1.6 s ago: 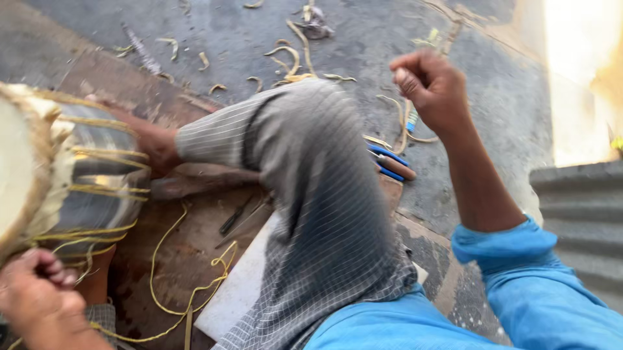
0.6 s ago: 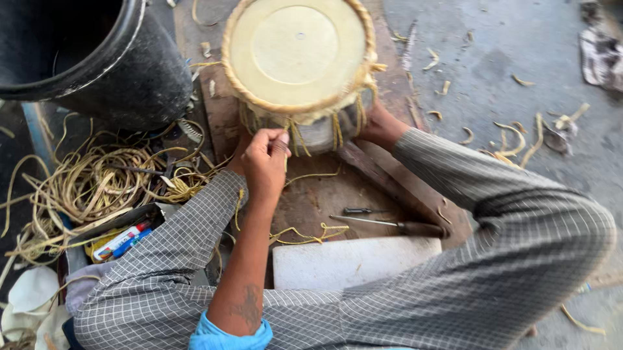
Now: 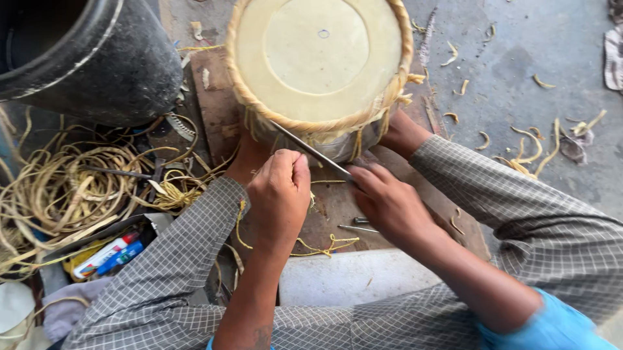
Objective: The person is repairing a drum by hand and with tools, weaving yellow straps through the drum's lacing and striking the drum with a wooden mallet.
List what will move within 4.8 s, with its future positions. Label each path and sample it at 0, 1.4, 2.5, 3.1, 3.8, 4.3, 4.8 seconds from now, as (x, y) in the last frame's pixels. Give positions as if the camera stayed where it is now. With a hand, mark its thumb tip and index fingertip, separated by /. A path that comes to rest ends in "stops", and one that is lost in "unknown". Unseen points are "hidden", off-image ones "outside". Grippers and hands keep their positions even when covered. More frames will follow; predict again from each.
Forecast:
wooden mallet: (438, 204) (438, 204) (398, 187) (390, 188) (397, 180) stops
yellow lacing strap: (316, 185) (342, 202) (326, 202) (331, 199) (327, 194) (314, 191) (258, 222)
long-bladed knife: (326, 160) hidden (495, 147) stops
small dark metal tool: (362, 221) (362, 221) (362, 221) (362, 221) (369, 200) (371, 207) hidden
left hand: (301, 156)/(296, 158) (495, 191)/(527, 177) (326, 142)/(310, 141) (320, 140)/(309, 135) (323, 142)/(312, 131) (316, 141)/(310, 135) (323, 146)/(317, 138)
right hand: (353, 191)/(350, 167) (527, 156)/(528, 158) (408, 195)/(413, 184) (408, 196)/(402, 180) (386, 213)/(384, 206) (388, 212)/(385, 198) (384, 216)/(380, 206)

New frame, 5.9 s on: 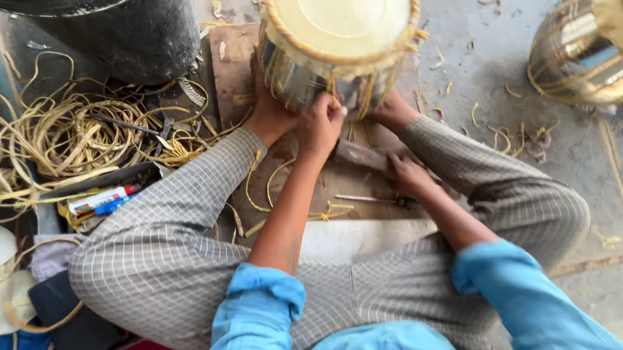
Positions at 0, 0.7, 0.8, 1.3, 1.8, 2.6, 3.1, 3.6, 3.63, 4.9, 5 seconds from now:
wooden mallet: (389, 165) (472, 161) (458, 177) outside outside (346, 108) (373, 238) (369, 228) stops
yellow lacing strap: (277, 170) (340, 153) (342, 154) (339, 142) (338, 141) (339, 142) (340, 143) (344, 138) (344, 140) (363, 93) (371, 94)
left hand: (344, 109)/(334, 108) (337, 111)/(333, 113) (328, 108)/(335, 112) (323, 101)/(331, 112) (323, 108)/(329, 123) (323, 108)/(325, 119) (322, 108)/(322, 116) (332, 106)/(328, 109) (332, 107)/(328, 109) (339, 100)/(332, 107) (342, 105)/(337, 110)
right hand: (393, 183)/(391, 156) (477, 166)/(474, 140) (447, 167)/(452, 133) (504, 10)/outside (437, 76)/outside (367, 143)/(358, 93) (375, 244)/(359, 224) (354, 102)/(365, 97) (355, 103)/(365, 94) (367, 103)/(361, 120) (371, 102)/(364, 119)

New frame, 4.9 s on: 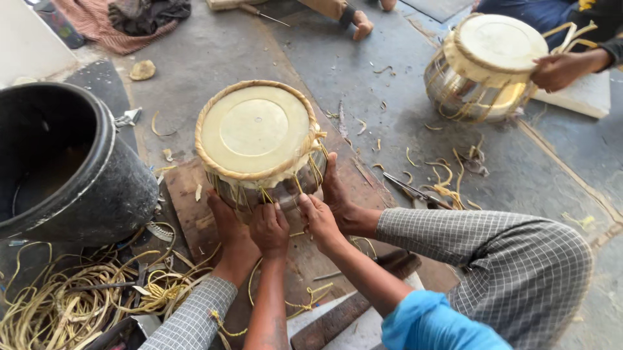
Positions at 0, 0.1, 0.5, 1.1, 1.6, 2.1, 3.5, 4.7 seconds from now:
wooden mallet: (350, 306) (350, 306) (350, 306) (350, 306) (363, 299) (411, 113) (267, 219) (343, 322)
yellow lacing strap: (297, 190) (304, 188) (301, 226) (298, 233) (294, 249) (293, 233) (292, 246) (293, 237)
left hand: (277, 204)/(274, 211) (282, 206)/(279, 211) (292, 212)/(291, 212) (286, 185)/(290, 194) (264, 205)/(278, 214) (266, 204)/(273, 226) (274, 210)/(279, 222) (273, 209)/(272, 208)
right hand: (304, 196)/(304, 211) (306, 195)/(306, 211) (304, 184)/(308, 170) (367, 309)/(346, 285) (396, 318)/(372, 284) (349, 150)/(345, 100) (294, 240)/(271, 201) (288, 200)/(296, 197)

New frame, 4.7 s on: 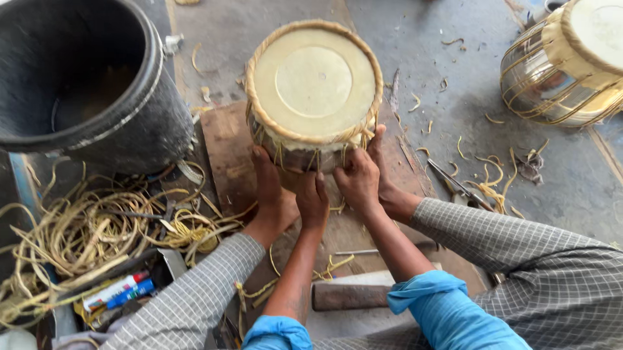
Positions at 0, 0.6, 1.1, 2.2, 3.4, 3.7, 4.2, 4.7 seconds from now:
wooden mallet: (365, 297) (365, 297) (365, 297) (528, 97) (381, 270) (371, 331) stops
yellow lacing strap: (338, 207) (343, 162) (339, 176) (339, 210) (343, 207) (339, 208) (331, 215) (331, 211)
left hand: (321, 174)/(319, 171) (339, 193)/(336, 182) (335, 185)/(338, 181) (314, 168)/(320, 186) (312, 171)/(314, 174) (313, 172)/(315, 176) (308, 170)/(310, 173) (316, 168)/(315, 170)
right hand: (340, 168)/(349, 166) (345, 178)/(341, 183) (344, 195)/(342, 183) (397, 180)/(427, 128) (402, 290)/(379, 252) (375, 273)/(359, 253) (300, 230)/(291, 198) (333, 162)/(345, 155)

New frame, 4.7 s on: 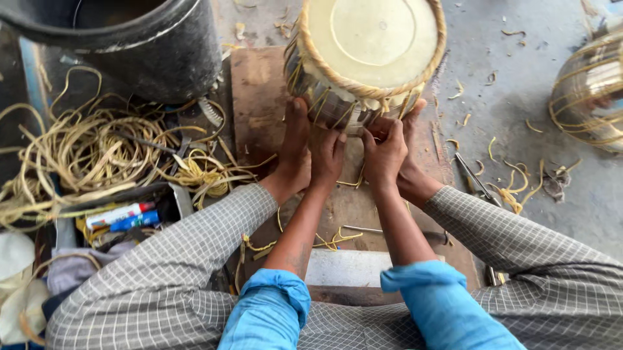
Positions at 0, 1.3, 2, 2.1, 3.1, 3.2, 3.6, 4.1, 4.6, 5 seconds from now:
metal drum with hide head: (364, 56) (364, 56) (364, 56) (364, 56) (373, 39) (371, 41) (366, 76) (360, 52) stops
wooden mallet: (360, 296) (360, 296) (360, 296) (360, 296) (360, 296) (360, 296) (360, 296) (368, 298) (479, 197) outside
yellow lacing strap: (352, 183) (355, 187) (356, 197) (356, 195) (359, 134) (362, 138) (351, 172) (345, 193) (344, 189) (347, 186)
left hand: (345, 137)/(342, 139) (349, 141)/(344, 143) (357, 166)/(353, 165) (358, 160)/(353, 157) (375, 38)/(377, 52) (374, 45)/(375, 58) (364, 123)/(367, 123) (342, 131)/(347, 141) (343, 134)/(343, 157) (346, 132)/(346, 156)
right hand: (365, 133)/(379, 128) (373, 140)/(360, 150) (378, 134)/(383, 130) (363, 156)/(365, 155) (352, 154)/(346, 150) (354, 157)/(349, 156) (358, 200)/(352, 186) (381, 307)/(367, 285) (502, 200)/(457, 193) (549, 137)/(605, 62)

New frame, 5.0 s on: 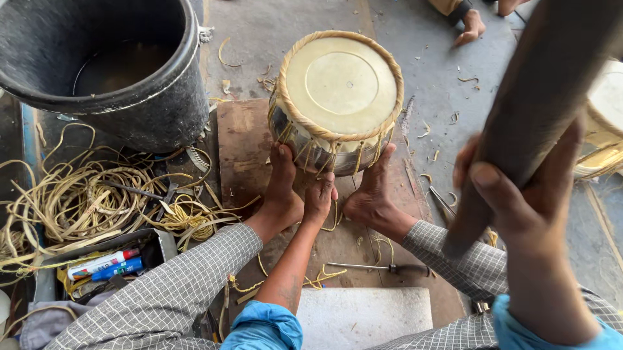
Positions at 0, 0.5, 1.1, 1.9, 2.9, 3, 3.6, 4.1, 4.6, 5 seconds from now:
wooden mallet: (531, 107) (366, 222) (370, 302) (354, 321) stops
yellow lacing strap: (334, 224) (336, 222) (335, 229) (333, 229) (341, 219) (339, 221) (347, 202) (340, 196) (342, 155) (347, 154)
left hand: (330, 173)/(332, 195) (332, 182)/(334, 190) (322, 182)/(327, 190) (325, 184)/(324, 191) (341, 198)/(348, 187) (344, 196)/(346, 189) (352, 175)/(349, 172) (352, 100)/(354, 115) (354, 101)/(354, 116) (360, 109)/(361, 123)
right hand: (490, 186)/(526, 125) (384, 219)/(349, 230) (378, 325)/(350, 286) (358, 167)/(368, 166) (343, 189)/(342, 193) (340, 196)/(339, 189) (345, 200)/(347, 190) (375, 186)/(370, 178) (327, 172)/(330, 174) (333, 168)/(334, 170)

